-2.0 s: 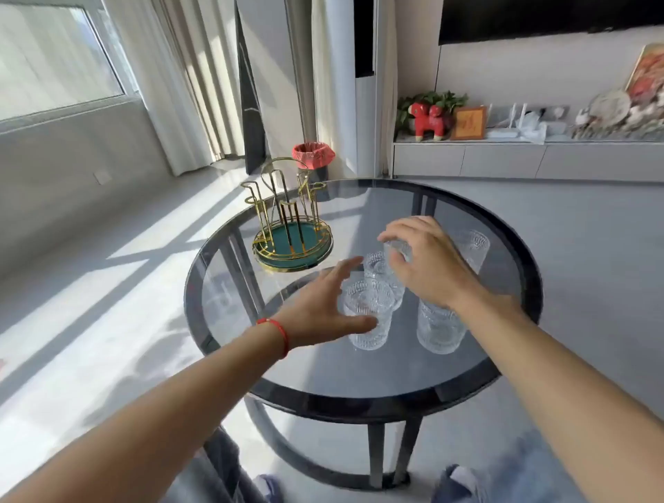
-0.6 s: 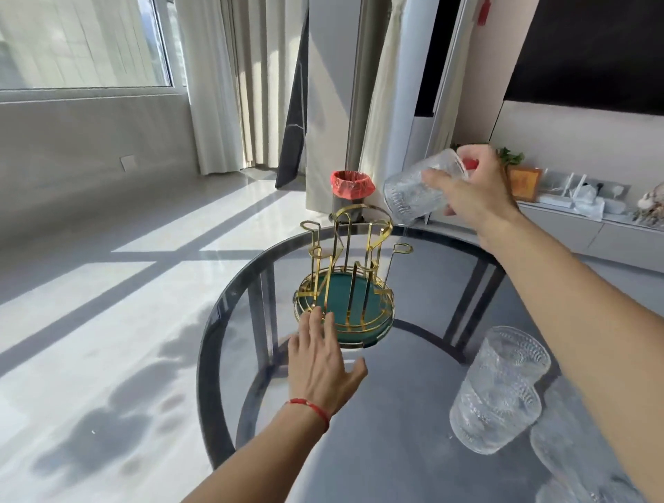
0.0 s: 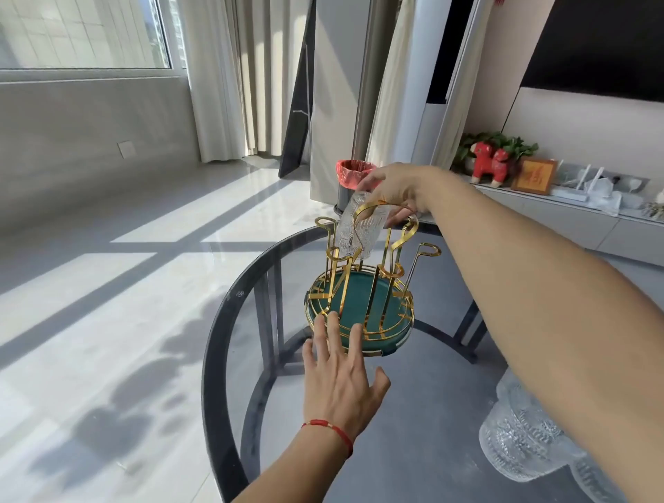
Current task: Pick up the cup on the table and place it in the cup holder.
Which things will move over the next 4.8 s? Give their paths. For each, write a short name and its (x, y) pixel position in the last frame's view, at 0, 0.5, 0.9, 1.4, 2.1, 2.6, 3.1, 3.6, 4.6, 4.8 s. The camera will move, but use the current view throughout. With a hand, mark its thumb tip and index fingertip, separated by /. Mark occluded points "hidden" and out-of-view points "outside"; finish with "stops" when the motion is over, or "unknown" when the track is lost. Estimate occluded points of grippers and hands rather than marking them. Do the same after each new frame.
clear ribbed glass cup: (524, 438) (524, 438) (524, 438) (524, 438) (509, 431) (497, 353) (471, 205) (410, 220) (404, 243) (404, 243)
left hand: (382, 364)/(357, 323) (383, 364)/(355, 323) (382, 376)/(357, 323) (567, 485)/(516, 369) (514, 415)/(479, 380) (433, 357)/(412, 372) (392, 380)/(380, 333) stops
right hand: (360, 222)/(356, 197) (361, 209)/(357, 205) (454, 253)/(443, 238) outside outside/(562, 443) (514, 340)/(535, 311) (477, 186)/(502, 174) (417, 215)/(421, 185) (453, 245)/(447, 218) (513, 280)/(492, 261)

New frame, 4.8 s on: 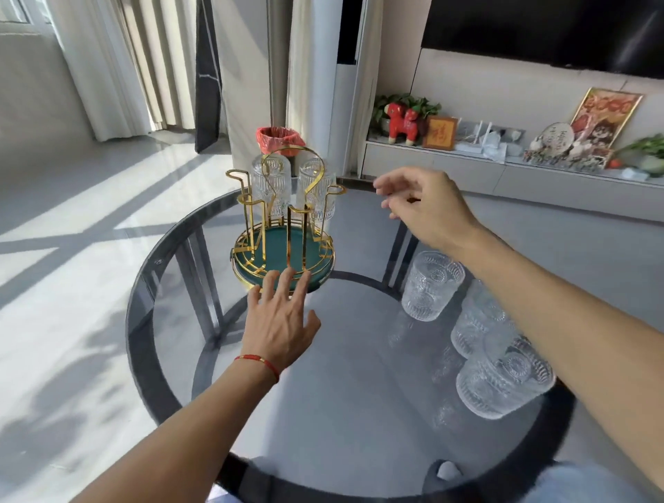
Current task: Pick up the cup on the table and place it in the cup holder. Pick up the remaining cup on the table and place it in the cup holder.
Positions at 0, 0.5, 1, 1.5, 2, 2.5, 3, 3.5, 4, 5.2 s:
clear ribbed glass cup: (502, 378) (502, 378) (496, 369) (400, 335) (362, 217) (237, 133) (232, 174) (236, 199) stops
clear ribbed glass cup: (479, 332) (479, 332) (479, 332) (479, 332) (479, 332) (479, 332) (479, 332) (479, 332) (479, 332) (429, 328)
left hand: (317, 310)/(303, 269) (501, 428)/(484, 342) (524, 409)/(481, 320) (401, 336)/(395, 324) (308, 272)/(304, 276) (305, 307)/(292, 266) (301, 294)/(290, 269) (297, 288)/(288, 273) (315, 306)/(313, 278) (453, 359)/(419, 284)
right hand: (397, 201)/(380, 188) (573, 353)/(557, 343) (549, 355)/(536, 357) (426, 355)/(420, 326) (368, 218)/(390, 186) (219, 111)/(251, 79) (211, 160)/(237, 130) (234, 181)/(234, 169) (289, 236)/(280, 211) (416, 361)/(441, 293)

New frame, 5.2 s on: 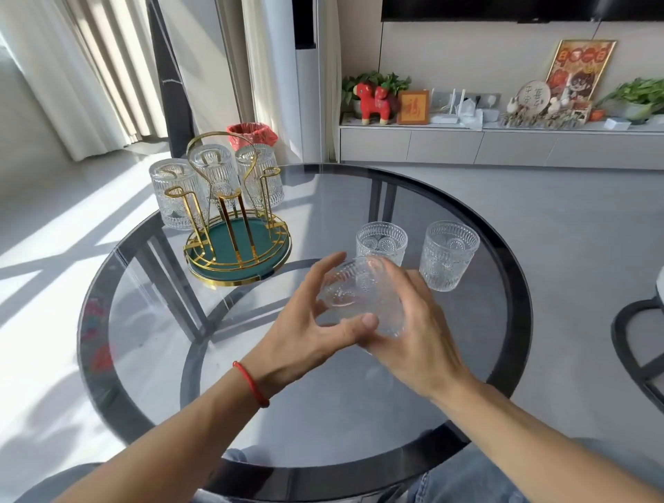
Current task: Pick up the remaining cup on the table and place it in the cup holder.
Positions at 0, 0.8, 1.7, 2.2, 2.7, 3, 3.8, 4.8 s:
clear ribbed glass cup: (361, 296) (310, 184) (267, 195) stops
clear ribbed glass cup: (381, 247) (381, 247) (381, 247) (381, 247) (381, 247) (381, 247) (336, 264) (181, 166)
left hand: (374, 321)/(348, 253) (274, 292)/(265, 260) (257, 296)/(260, 263) (256, 291)/(261, 262) (291, 286)/(290, 256) (377, 286)/(342, 234) (321, 260)/(313, 252) (259, 311)/(253, 270)
right hand: (347, 328)/(371, 259) (321, 168)/(334, 137) (255, 183)/(261, 155) (265, 216)/(258, 169) (328, 229)/(318, 202) (403, 260)/(387, 253) (353, 248)/(348, 240) (152, 155)/(172, 105)

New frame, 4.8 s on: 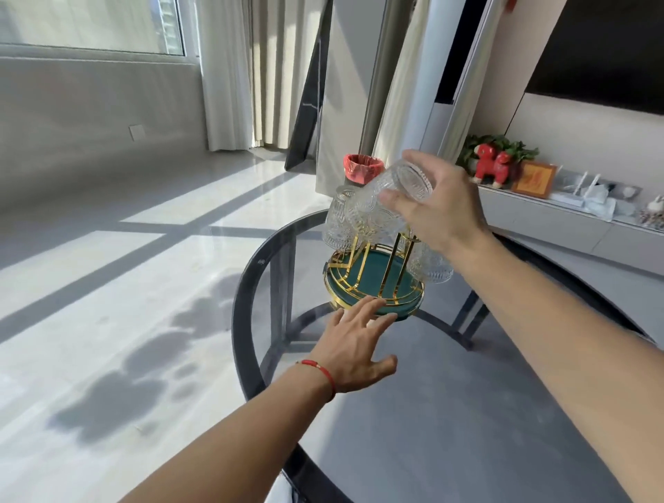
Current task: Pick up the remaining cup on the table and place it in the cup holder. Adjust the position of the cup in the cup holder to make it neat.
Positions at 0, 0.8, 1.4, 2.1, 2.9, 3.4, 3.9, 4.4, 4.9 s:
clear ribbed glass cup: (387, 201) (357, 247) (354, 241) stops
clear ribbed glass cup: (630, 363) (630, 363) (630, 363) (576, 360) (456, 236) (404, 259) (399, 262) (409, 259) (409, 259)
left hand: (397, 355)/(395, 309) (399, 355)/(395, 301) (486, 369)/(493, 327) (564, 381)/(515, 325) (409, 347)/(404, 315) (408, 356)/(407, 323) (413, 359)/(409, 328) (405, 307)/(408, 306) (437, 269)/(427, 232)
right hand: (380, 189)/(404, 148) (352, 235)/(360, 210) (534, 382)/(537, 348) (560, 377)/(584, 343) (458, 226)/(475, 189) (391, 245)/(403, 213) (402, 255)/(408, 233) (451, 255)/(448, 228) (447, 252)/(439, 208)

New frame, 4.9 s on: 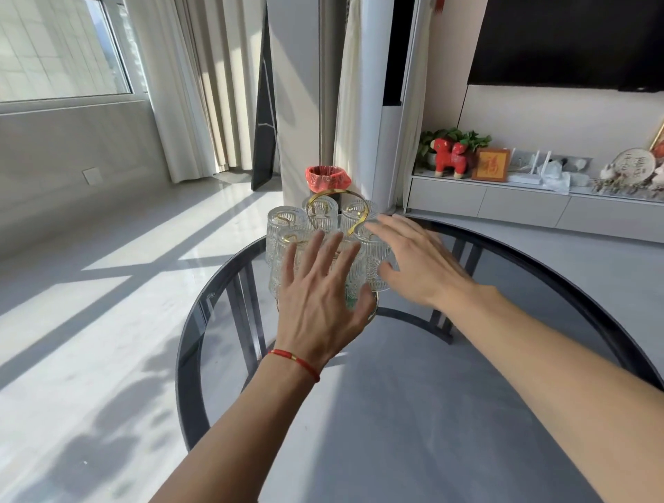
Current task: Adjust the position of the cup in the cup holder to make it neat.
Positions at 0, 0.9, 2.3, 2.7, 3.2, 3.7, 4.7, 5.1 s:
left hand: (366, 282)/(355, 245) (359, 290)/(354, 245) (355, 264)/(346, 241) (352, 268)/(348, 242) (354, 277)/(350, 244) (346, 272)/(339, 240) (322, 255)/(313, 231) (324, 256)/(315, 230)
right hand: (382, 260)/(369, 218) (402, 261)/(380, 222) (376, 205)/(365, 214) (391, 210)/(350, 203) (396, 213)/(353, 201) (399, 214)/(352, 202) (312, 162)/(309, 204) (304, 159)/(309, 204)

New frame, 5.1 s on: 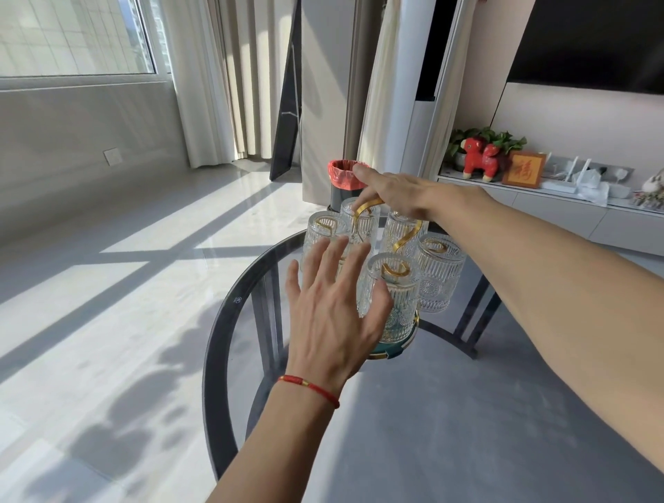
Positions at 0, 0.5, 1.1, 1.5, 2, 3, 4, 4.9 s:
left hand: (380, 280)/(367, 246) (377, 279)/(362, 246) (369, 278)/(355, 243) (347, 275)/(336, 239) (326, 273)/(317, 235) (326, 272)/(315, 234) (348, 305)/(351, 261) (348, 296)/(339, 260)
right hand: (355, 162)/(352, 211) (349, 165)/(350, 215) (352, 162)/(348, 211) (355, 184)/(337, 189) (345, 205)/(318, 220) (350, 208)/(315, 222) (438, 284)/(403, 283) (380, 297)/(409, 255)

